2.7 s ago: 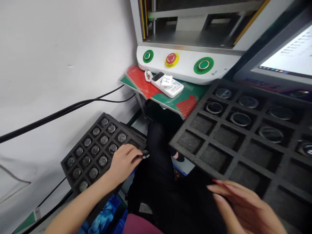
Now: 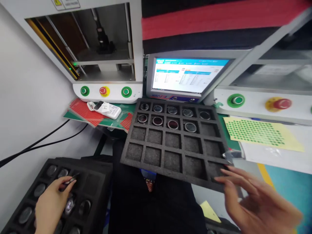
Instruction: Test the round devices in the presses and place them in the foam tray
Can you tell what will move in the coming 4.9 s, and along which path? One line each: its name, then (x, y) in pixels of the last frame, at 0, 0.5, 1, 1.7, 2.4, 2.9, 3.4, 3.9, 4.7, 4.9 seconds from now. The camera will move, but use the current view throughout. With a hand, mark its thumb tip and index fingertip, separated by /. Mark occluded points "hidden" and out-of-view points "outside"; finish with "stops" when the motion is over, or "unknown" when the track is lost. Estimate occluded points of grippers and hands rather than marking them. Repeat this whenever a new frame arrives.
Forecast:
round black smartwatch body: (71, 181) (162, 205) (162, 219) (108, 202) (133, 192) (147, 191) (148, 188) (165, 193) (168, 200) (166, 200)
clear protective film scrap: hidden hidden (164, 210) (130, 146) (133, 144) stops
left hand: (75, 179)/(72, 180) (160, 207)/(161, 203) (155, 229)/(159, 229) (107, 205)/(106, 200) (135, 204)/(128, 186) (148, 189)/(148, 182) (147, 185)/(152, 181) (166, 208)/(165, 175) (175, 226)/(172, 183) (175, 225)/(171, 183)
right hand: (220, 182)/(240, 178) (171, 207)/(175, 183) (165, 198)/(171, 181) (127, 149)/(123, 147) (137, 187)/(145, 166) (161, 183)/(168, 172) (163, 189)/(174, 180) (169, 192)/(180, 189) (172, 206)/(184, 200) (170, 203)/(183, 199)

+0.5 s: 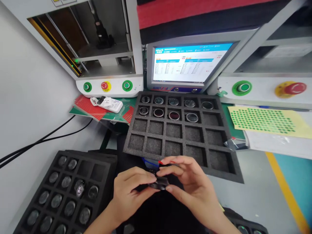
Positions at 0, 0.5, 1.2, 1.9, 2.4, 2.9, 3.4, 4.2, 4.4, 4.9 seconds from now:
round black smartwatch body: (159, 183) (159, 194) (111, 182) (133, 173) (147, 174) (148, 171) (162, 173) (165, 179) (163, 179) (161, 177)
clear protective film scrap: hidden (163, 189) (132, 136) (134, 134) stops
left hand: (158, 185)/(159, 181) (152, 201)/(156, 202) (111, 185)/(110, 181) (136, 184)/(129, 168) (148, 172)/(148, 167) (147, 168)/(152, 165) (163, 186)/(163, 157) (171, 200)/(169, 164) (171, 200)/(168, 165) (168, 195)/(166, 163)
right hand: (167, 185)/(172, 164) (162, 177)/(169, 163) (129, 139)/(125, 137) (137, 169)/(144, 151) (159, 165)/(165, 155) (161, 170)/(171, 163) (166, 172)/(176, 169) (168, 183)/(180, 179) (166, 181)/(179, 178) (166, 182)/(177, 177)

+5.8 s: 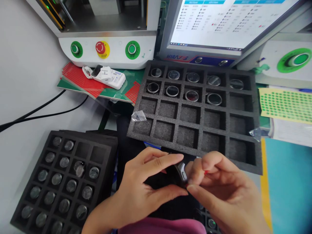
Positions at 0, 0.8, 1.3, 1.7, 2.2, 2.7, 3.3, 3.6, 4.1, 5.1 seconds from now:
round black smartwatch body: (179, 174) (180, 180) (178, 176) (169, 169) (180, 186) (184, 179) (192, 183) (191, 185) (189, 186) (200, 161)
left hand: (189, 195)/(186, 157) (191, 204)/(189, 160) (187, 198)/(184, 155) (175, 191)/(178, 151) (192, 219)/(203, 175) (193, 197)/(202, 188) (192, 193)/(212, 184) (190, 194)/(201, 187) (185, 195)/(194, 181) (221, 166)/(235, 162)
right hand: (184, 182)/(202, 176) (190, 186)/(213, 183) (182, 181)/(200, 173) (177, 181)/(182, 147) (190, 202)/(190, 172) (192, 182)/(202, 168) (201, 186)/(220, 184) (196, 182)/(215, 180) (204, 197)/(216, 186) (303, 176)/(279, 158)

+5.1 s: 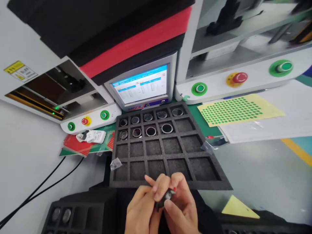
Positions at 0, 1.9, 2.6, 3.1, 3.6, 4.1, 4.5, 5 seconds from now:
round black smartwatch body: hidden outside (133, 228) outside (128, 208) (146, 215) (151, 223) (153, 224)
round black smartwatch body: (165, 198) (145, 124) stops
left hand: (159, 201)/(167, 195) outside/(90, 231) outside/(129, 218) outside/(126, 227) (122, 206)/(127, 203) (132, 231)/(137, 200) outside/(139, 201) outside/(139, 203)

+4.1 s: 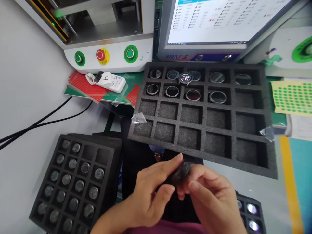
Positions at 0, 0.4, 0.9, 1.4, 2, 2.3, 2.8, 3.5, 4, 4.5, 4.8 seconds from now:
round black smartwatch body: (181, 174) (185, 181) (184, 180) (183, 183) (189, 195) (192, 183) (204, 188) (206, 188) (204, 189) (204, 199) (195, 197)
left hand: (175, 189)/(184, 160) (185, 201)/(190, 162) (185, 201)/(186, 163) (185, 205)/(186, 163) (189, 213)/(181, 192) (200, 195)/(199, 206) (197, 195)/(205, 191) (194, 196)/(205, 180) (192, 196)/(203, 178) (197, 202)/(209, 195) (194, 199)/(199, 198)
right hand: (186, 181)/(189, 188) (193, 191)/(194, 195) (184, 194)/(192, 197) (184, 192)/(194, 178) (195, 201)/(187, 188) (191, 181)/(191, 172) (201, 188)/(191, 183) (212, 194)/(209, 194) (205, 191)/(200, 190) (192, 208)/(193, 198) (188, 207)/(193, 195)

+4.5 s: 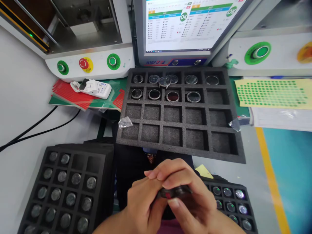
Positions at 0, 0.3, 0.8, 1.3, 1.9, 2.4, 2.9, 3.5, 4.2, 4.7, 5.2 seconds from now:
round black smartwatch body: (175, 192) (170, 191) (177, 197) (176, 205) (185, 215) (185, 213) (182, 213) (197, 184) (253, 111) (265, 105) (247, 115)
left hand: (171, 195)/(182, 187) (170, 193)/(176, 191) (173, 191)/(182, 201) (173, 202)/(181, 202) (181, 211)/(183, 217) (181, 216)/(181, 212) (174, 210)/(172, 200) (188, 181)/(189, 185) (157, 80)/(172, 81) (156, 85)/(167, 78) (157, 85)/(169, 75)
right hand: (167, 201)/(163, 191) (166, 201)/(162, 189) (168, 203)/(164, 184) (164, 210)/(166, 192) outside/(166, 201) outside/(167, 200) outside/(163, 188) outside/(200, 155) (246, 126)/(257, 97) (248, 117)/(278, 89) (236, 123)/(258, 100)

